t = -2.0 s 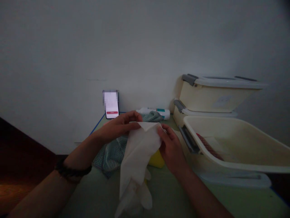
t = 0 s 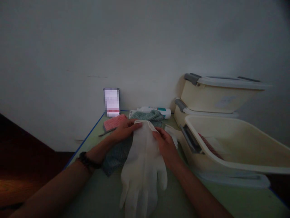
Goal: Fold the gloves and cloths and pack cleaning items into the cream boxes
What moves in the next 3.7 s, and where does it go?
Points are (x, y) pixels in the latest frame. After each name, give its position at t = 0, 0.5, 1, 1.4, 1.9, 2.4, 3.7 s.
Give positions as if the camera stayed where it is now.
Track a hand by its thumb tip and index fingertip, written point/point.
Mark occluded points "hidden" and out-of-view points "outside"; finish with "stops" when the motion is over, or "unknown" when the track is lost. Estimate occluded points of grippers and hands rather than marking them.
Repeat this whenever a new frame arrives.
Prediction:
left hand: (144, 125)/(143, 129) (146, 127)/(145, 129) (145, 126)/(146, 126) (143, 125)/(145, 124) (142, 125)/(144, 124) (142, 125)/(144, 124) (148, 131)/(145, 131)
right hand: (152, 130)/(151, 130) (150, 133)/(153, 130) (155, 131)/(157, 129) (159, 131)/(159, 130) (150, 132)/(150, 134) (149, 135)/(149, 136) (152, 130)/(150, 132)

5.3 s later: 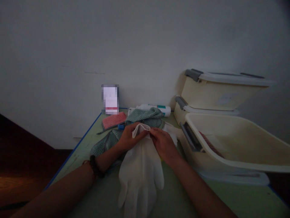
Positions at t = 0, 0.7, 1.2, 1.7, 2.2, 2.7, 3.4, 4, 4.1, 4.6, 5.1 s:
white latex glove: (141, 168) (141, 169) (140, 169) (140, 157) (134, 124) (139, 127) (145, 128) hidden (145, 144) (154, 134) (146, 131)
left hand: (148, 132)/(147, 131) (148, 131)/(147, 129) (147, 130)/(146, 129) (144, 102)/(147, 103) (124, 87)/(129, 89) (133, 95)/(131, 96) (133, 104)/(128, 104) (112, 81)/(119, 100) (123, 89)/(134, 107) (129, 100)/(128, 109) (131, 103)/(131, 104)
right hand: (151, 131)/(150, 133) (153, 129)/(152, 131) (150, 132)/(151, 130) (165, 105)/(168, 107) (156, 87)/(147, 86) (161, 100)/(165, 103) (166, 102)/(168, 104) unknown

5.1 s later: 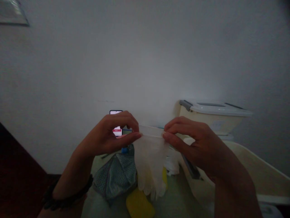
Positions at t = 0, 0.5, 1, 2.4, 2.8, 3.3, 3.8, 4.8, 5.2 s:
white latex glove: (150, 161) (154, 164) (150, 160) (147, 154) (145, 154) (143, 160) (143, 161) (143, 158) (145, 158)
left hand: (139, 137)/(139, 137) (139, 139)/(135, 143) (140, 137)/(139, 136) (143, 121)/(141, 117) (148, 123)/(143, 120) (146, 130)/(147, 124) (147, 128)/(147, 123) (144, 124)/(145, 121) (144, 124)/(144, 116)
right hand: (164, 137)/(164, 143) (164, 132)/(176, 146) (162, 136)/(165, 141) (164, 125)/(160, 121) (154, 129)/(158, 123) (156, 129)/(152, 124) (154, 129)/(155, 125) (155, 128)/(153, 118) (154, 130)/(155, 126)

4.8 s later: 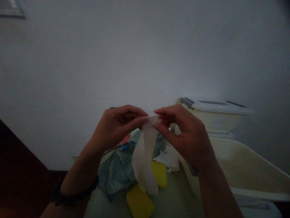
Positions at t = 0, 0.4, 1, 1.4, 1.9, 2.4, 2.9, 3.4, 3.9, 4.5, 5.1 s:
white latex glove: (144, 155) (146, 155) (154, 149) (156, 144) (154, 145) (147, 141) (143, 128) (137, 125) (133, 124) (136, 130) (144, 135)
left hand: (146, 122)/(146, 118) (145, 121)/(145, 113) (159, 143)/(158, 129) (154, 145)/(159, 144) (150, 161)/(151, 162) (154, 143)/(154, 149) (141, 115)/(148, 114) (137, 112)/(142, 106) (135, 109)/(142, 108) (140, 120)/(143, 119) (143, 126)/(148, 120)
right hand: (157, 126)/(155, 115) (156, 127)/(156, 123) (166, 114)/(170, 112) (176, 108)/(181, 105) (177, 107)/(182, 105) (168, 112)/(173, 107) (160, 138)/(155, 139) (152, 143)/(147, 146) (150, 134)/(148, 127) (147, 130)/(147, 131) (152, 121)/(152, 126)

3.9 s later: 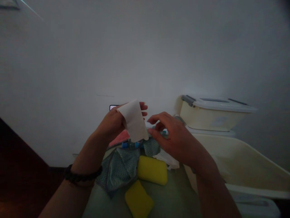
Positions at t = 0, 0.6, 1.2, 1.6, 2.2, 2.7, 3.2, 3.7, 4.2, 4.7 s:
white latex glove: (134, 121) (137, 127) (145, 132) (141, 129) (138, 131) (136, 139) (134, 131) (134, 134) (136, 139) (135, 133)
left hand: (135, 106)/(143, 105) (140, 116)/(144, 115) (144, 123)/(149, 117) (141, 115)/(144, 111) (139, 116)/(142, 113) (131, 125)/(137, 115) (134, 117)/(137, 113) (133, 118)/(137, 113) (127, 117)/(138, 114) (134, 117)/(138, 120)
right hand: (151, 131)/(149, 124) (148, 127)/(148, 128) (153, 118)/(153, 123) (149, 123)/(150, 124) (147, 126)/(149, 128) (144, 131)/(146, 133) (144, 130)/(146, 131) (144, 133)/(147, 132) (144, 133)/(147, 134) (139, 155)/(138, 137)

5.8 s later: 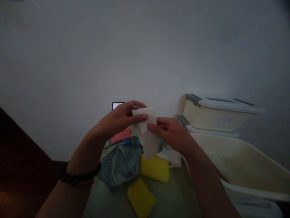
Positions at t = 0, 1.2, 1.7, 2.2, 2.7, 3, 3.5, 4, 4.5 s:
white latex glove: (147, 131) (153, 122) (151, 122) (152, 122) (152, 123) (150, 124) (148, 118) (147, 123) (143, 122)
left hand: (148, 117)/(147, 112) (149, 114)/(143, 100) (150, 112)/(142, 98) (144, 114)/(147, 118) (147, 115)/(150, 121) (148, 118)/(149, 123) (143, 113)/(146, 109) (146, 118)/(149, 108) (142, 115)/(147, 109)
right hand: (147, 126)/(145, 131) (160, 116)/(163, 107) (158, 115)/(166, 105) (156, 117)/(164, 113) (156, 117)/(163, 113) (155, 118)/(162, 114) (158, 116)/(166, 115) (154, 117)/(154, 113) (154, 117)/(152, 112)

